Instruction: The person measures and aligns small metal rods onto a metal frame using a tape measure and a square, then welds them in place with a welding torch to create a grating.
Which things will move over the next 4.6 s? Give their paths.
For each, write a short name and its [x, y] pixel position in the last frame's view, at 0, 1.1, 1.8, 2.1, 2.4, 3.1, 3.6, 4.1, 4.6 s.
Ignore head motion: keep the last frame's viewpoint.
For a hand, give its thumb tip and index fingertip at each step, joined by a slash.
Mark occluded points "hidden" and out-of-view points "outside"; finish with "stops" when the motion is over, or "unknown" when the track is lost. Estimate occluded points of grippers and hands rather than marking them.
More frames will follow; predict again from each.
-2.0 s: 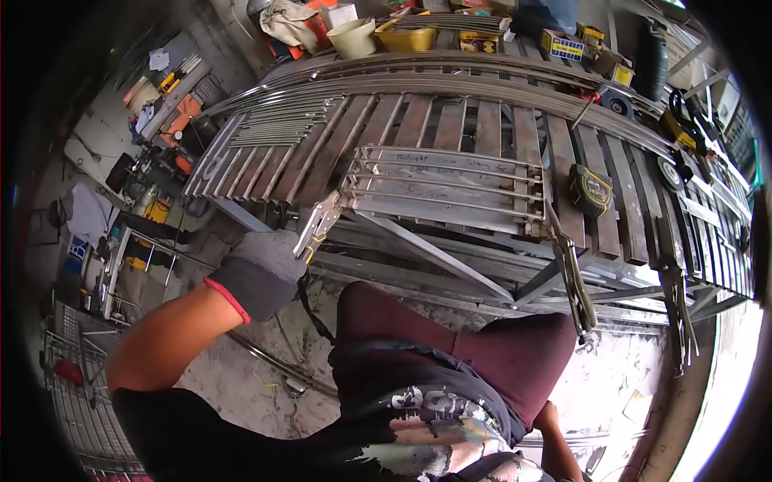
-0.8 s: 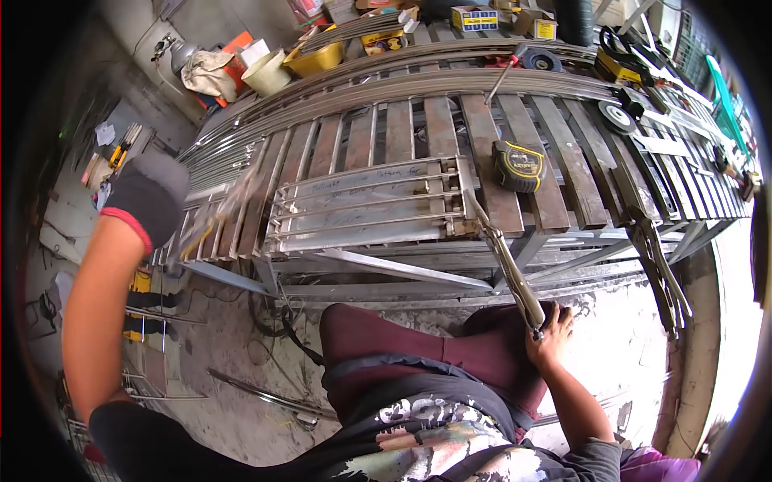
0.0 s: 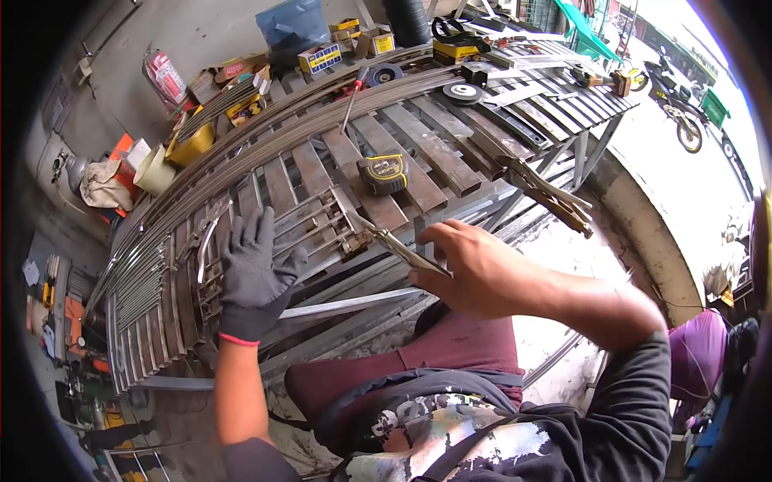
dark long locking pliers: [404, 251] [367, 276] [403, 174] [413, 147] stops
small metal rod grating: [289, 245] [289, 245] [289, 245] [289, 245] [288, 245] [283, 243] [268, 223] [154, 185] [145, 350]
flat metal jig plate: [297, 253] [297, 253] [297, 253] [297, 253] [297, 253] [297, 253] [285, 261] [275, 256] [257, 271]
left hand: [298, 252]/[265, 207] [303, 261]/[260, 220] [303, 264]/[270, 216] [292, 263]/[272, 216] [290, 264]/[274, 215] [300, 266]/[277, 206] [292, 254]/[268, 199] [160, 230]/[142, 174] [137, 349]/[131, 313]
right hand: [426, 272]/[433, 243] [436, 269]/[435, 253] [435, 156]/[428, 134] [368, 222]/[361, 199] [325, 321]/[311, 287] [320, 315]/[315, 280] [312, 312]/[313, 278] [307, 312]/[308, 283] [282, 295]/[290, 277]

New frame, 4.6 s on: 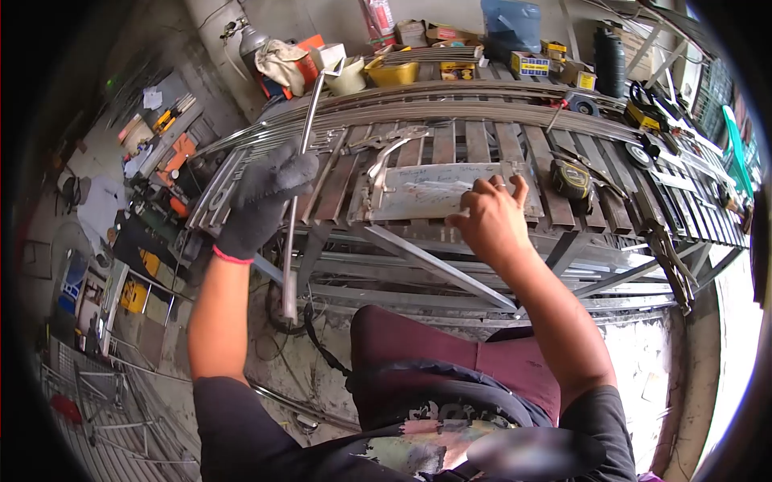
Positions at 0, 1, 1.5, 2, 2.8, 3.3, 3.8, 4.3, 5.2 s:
small metal rod grating: [302, 181] [333, 173] [435, 93] [448, 121] [469, 152] [462, 157] stops
flat metal jig plate: [437, 192] [400, 186] [400, 186] [423, 160] [433, 151] stops
left hand: [306, 170]/[313, 143] [276, 152]/[297, 142] [474, 192]/[461, 168] [477, 198]/[447, 179] [493, 172]/[473, 129] [481, 155]/[474, 119] [497, 161]/[473, 113] [484, 156]/[467, 121] [473, 143]/[471, 123]
right hand: [454, 220]/[467, 211] [404, 221]/[395, 165] [496, 119]/[483, 91] [511, 132]/[503, 119] [497, 163]/[489, 161] [488, 150]/[495, 149] [493, 180]/[508, 189] stops

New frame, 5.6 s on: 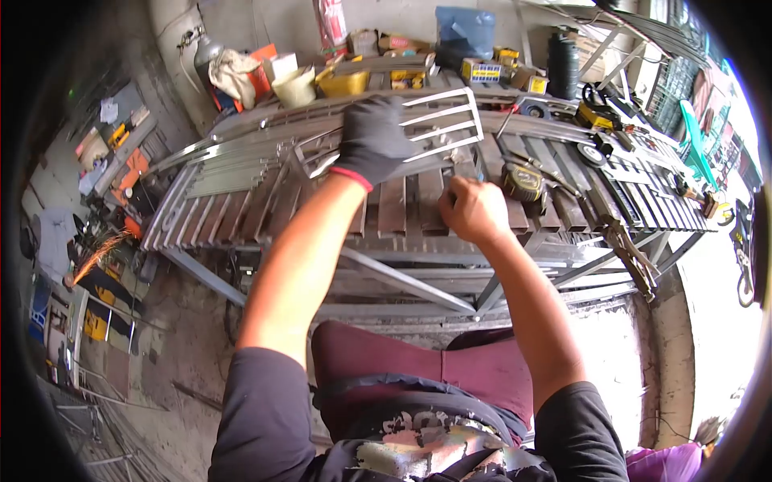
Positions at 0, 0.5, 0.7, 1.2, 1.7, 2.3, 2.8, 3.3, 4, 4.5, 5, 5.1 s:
small metal rod grating: [392, 133] [263, 41] [275, 42] [305, 57] [311, 51] [325, 112] [333, 121] [371, 128] stops
left hand: [408, 132]/[395, 114] [298, 36]/[260, 57] [301, 37]/[269, 56] [320, 54]/[289, 78] [331, 50]/[305, 69] [330, 116]/[323, 113] [323, 123]/[324, 122] [362, 128]/[364, 123] [363, 130]/[365, 123] [364, 130]/[364, 122] stops

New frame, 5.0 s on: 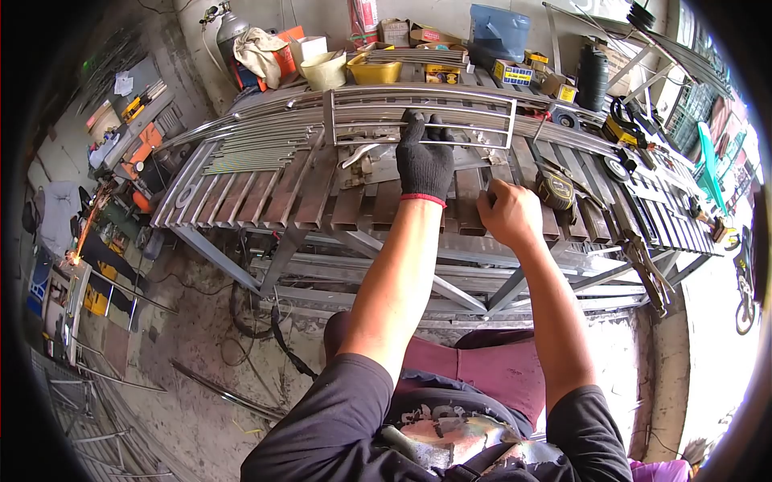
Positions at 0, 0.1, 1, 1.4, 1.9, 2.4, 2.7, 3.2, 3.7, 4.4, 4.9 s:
small metal rod grating: [420, 122] [420, 121] [407, 161] [499, 226] [480, 255] [433, 281] [362, 280] [340, 247] [423, 224] [424, 199] [429, 220]
try square with black handle: [643, 198] [643, 198] [643, 198] [643, 198] [643, 198] [643, 198] [672, 206] [715, 243] [588, 306] [418, 190] [446, 177]
left hand: [413, 117]/[412, 114] [413, 117]/[413, 114] [396, 102]/[450, 105] [510, 165]/[546, 172] [492, 224]/[546, 218] [418, 236]/[450, 209] [323, 232]/[349, 199] [295, 208]/[317, 180] [348, 202]/[379, 193] [389, 189]/[408, 168] [432, 251]/[440, 237]
right hand: [484, 194]/[495, 199] [484, 194]/[495, 200] [533, 271]/[547, 294] [575, 276]/[587, 279] [641, 216]/[654, 211] [653, 236]/[654, 234] [670, 228]/[672, 230] [687, 323]/[689, 302] [566, 377]/[574, 362] [455, 282]/[472, 242] [456, 260]/[464, 228]

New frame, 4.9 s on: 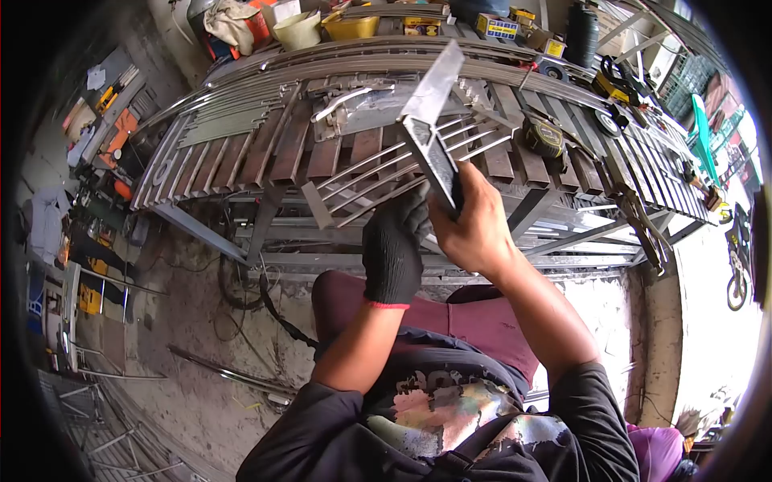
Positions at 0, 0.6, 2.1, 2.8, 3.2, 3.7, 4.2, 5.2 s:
small metal rod grating: [408, 166] [412, 172] [403, 153] [409, 153] [414, 154] [425, 161] [442, 162] [443, 158]
try square with black handle: [425, 120] [463, 165] [397, 144] [384, 154] [391, 167] [394, 163] [409, 159] [412, 161]
left hand: [413, 198]/[421, 184] [392, 203]/[392, 177] [309, 177]/[314, 198] [329, 188]/[328, 197] [329, 197]/[322, 207] [335, 193]/[329, 205] [350, 189]/[347, 201] [352, 189]/[345, 203]
right hand: [438, 206]/[445, 171] [445, 242]/[477, 228] [385, 212]/[408, 188] [370, 227]/[389, 176] [368, 250]/[380, 189] [365, 249]/[378, 179] [382, 240]/[394, 176] [379, 243]/[397, 176]

